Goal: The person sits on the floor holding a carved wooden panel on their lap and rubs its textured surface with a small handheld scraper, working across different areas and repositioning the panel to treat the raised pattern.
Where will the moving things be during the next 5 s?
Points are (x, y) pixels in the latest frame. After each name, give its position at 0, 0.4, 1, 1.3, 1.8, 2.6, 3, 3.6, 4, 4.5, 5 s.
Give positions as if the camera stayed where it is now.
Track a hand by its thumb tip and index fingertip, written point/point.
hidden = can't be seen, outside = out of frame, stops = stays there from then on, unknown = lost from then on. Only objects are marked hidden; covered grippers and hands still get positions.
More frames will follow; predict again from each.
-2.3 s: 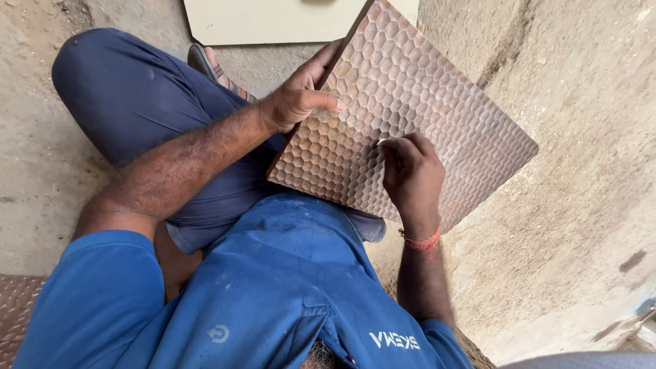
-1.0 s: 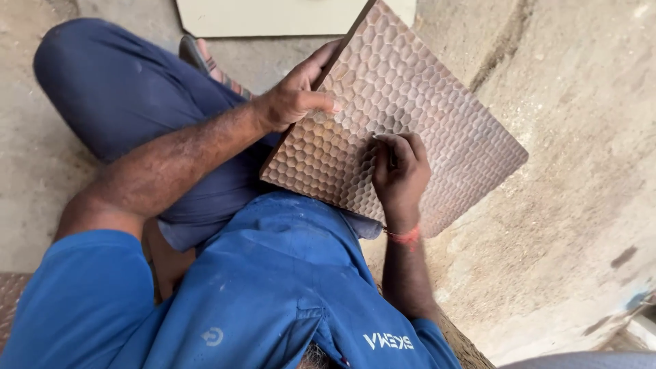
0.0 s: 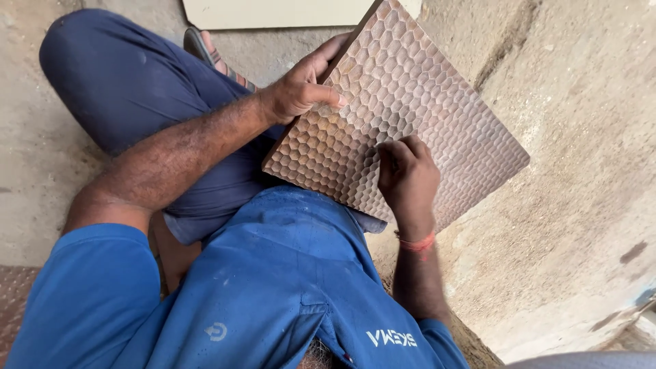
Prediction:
carved brown wooden panel: (394, 127) (390, 130) (386, 130) (386, 128) (398, 130) (421, 127) (415, 130) (413, 153) (408, 160) (410, 144) (402, 143)
small folded sandpaper scraper: (381, 147) (378, 149) (387, 140) (374, 149) (456, 146) (333, 129) (362, 136) (366, 134) (192, 10) hidden hidden
left hand: (338, 103)/(362, 35) (333, 100)/(360, 35) (332, 103)/(359, 35) (343, 99)/(353, 35) (353, 100)/(341, 35) (339, 138)/(348, 110) (360, 137)/(364, 126) (365, 129)/(361, 126) (215, 18)/outside unknown
right hand: (385, 150)/(383, 147) (383, 153)/(382, 151) (387, 147)/(388, 143) (385, 156)/(382, 149) (447, 147)/(453, 128) (461, 150)/(508, 123) (437, 104)/(468, 74) (446, 115)/(476, 87) (460, 121)/(492, 98) (467, 110)/(501, 90) (464, 114)/(497, 95)

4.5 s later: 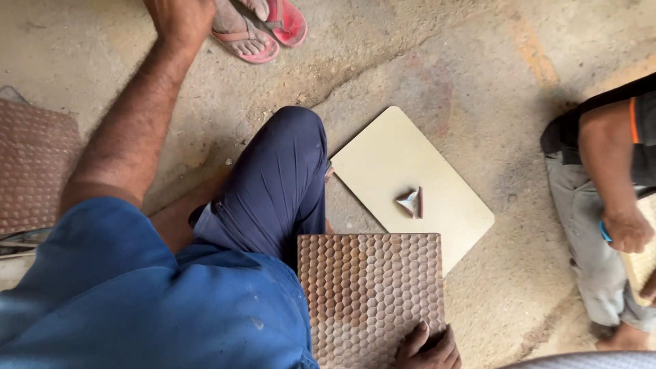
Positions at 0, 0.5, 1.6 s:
carved brown wooden panel: (373, 318) (367, 316) (333, 307)
right hand: (423, 322)/(450, 328) (420, 327)/(446, 332) (399, 314)/(443, 330)

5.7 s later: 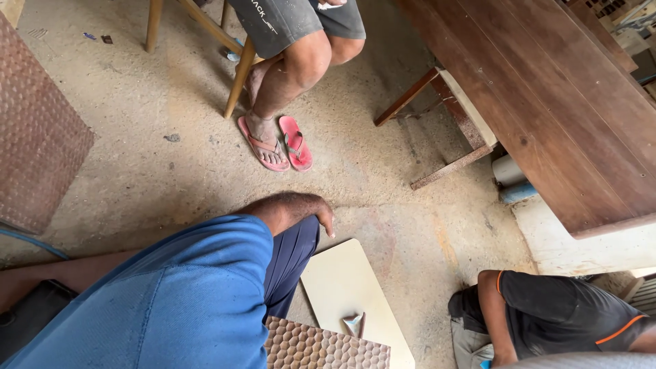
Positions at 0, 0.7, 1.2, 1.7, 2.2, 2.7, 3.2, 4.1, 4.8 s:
carved brown wooden panel: (326, 354) (326, 354) (326, 354) (326, 354) (326, 354) (326, 354) (326, 354) (312, 359) (318, 294)
left hand: (331, 239)/(327, 225) (335, 228)/(331, 218) (317, 219)/(312, 208) (323, 213)/(315, 201) (322, 211)/(316, 199) (320, 208)/(315, 196) (321, 275)/(321, 268) (320, 267)/(318, 279) (338, 252)/(338, 250)

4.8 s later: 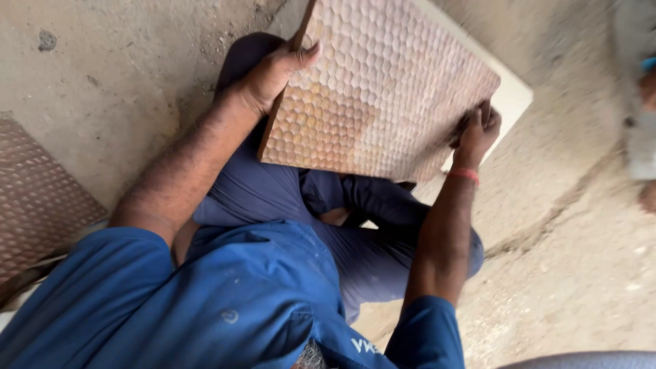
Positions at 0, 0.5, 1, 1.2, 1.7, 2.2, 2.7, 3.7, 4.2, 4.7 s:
carved brown wooden panel: (377, 90) (380, 86) (350, 67) (348, 61) (335, 60) (333, 64) (328, 64) (329, 70) (327, 73) (335, 75)
left hand: (313, 48)/(335, 32) (315, 65)/(322, 19) (316, 65)/(321, 17) (319, 61)/(322, 20) (315, 65)/(315, 11) (315, 68)/(313, 13) (316, 68)/(309, 10) (316, 68)/(310, 12) (320, 63)/(315, 5) (320, 64)/(317, 4)
right hand: (481, 107)/(486, 104) (479, 103)/(486, 95) (352, 105)/(352, 90) (349, 92)/(350, 76) (350, 83)/(350, 83) (351, 87)/(350, 88) (358, 90)/(359, 87) (347, 89)/(344, 86) (346, 83)/(346, 81) (349, 83)/(346, 79)

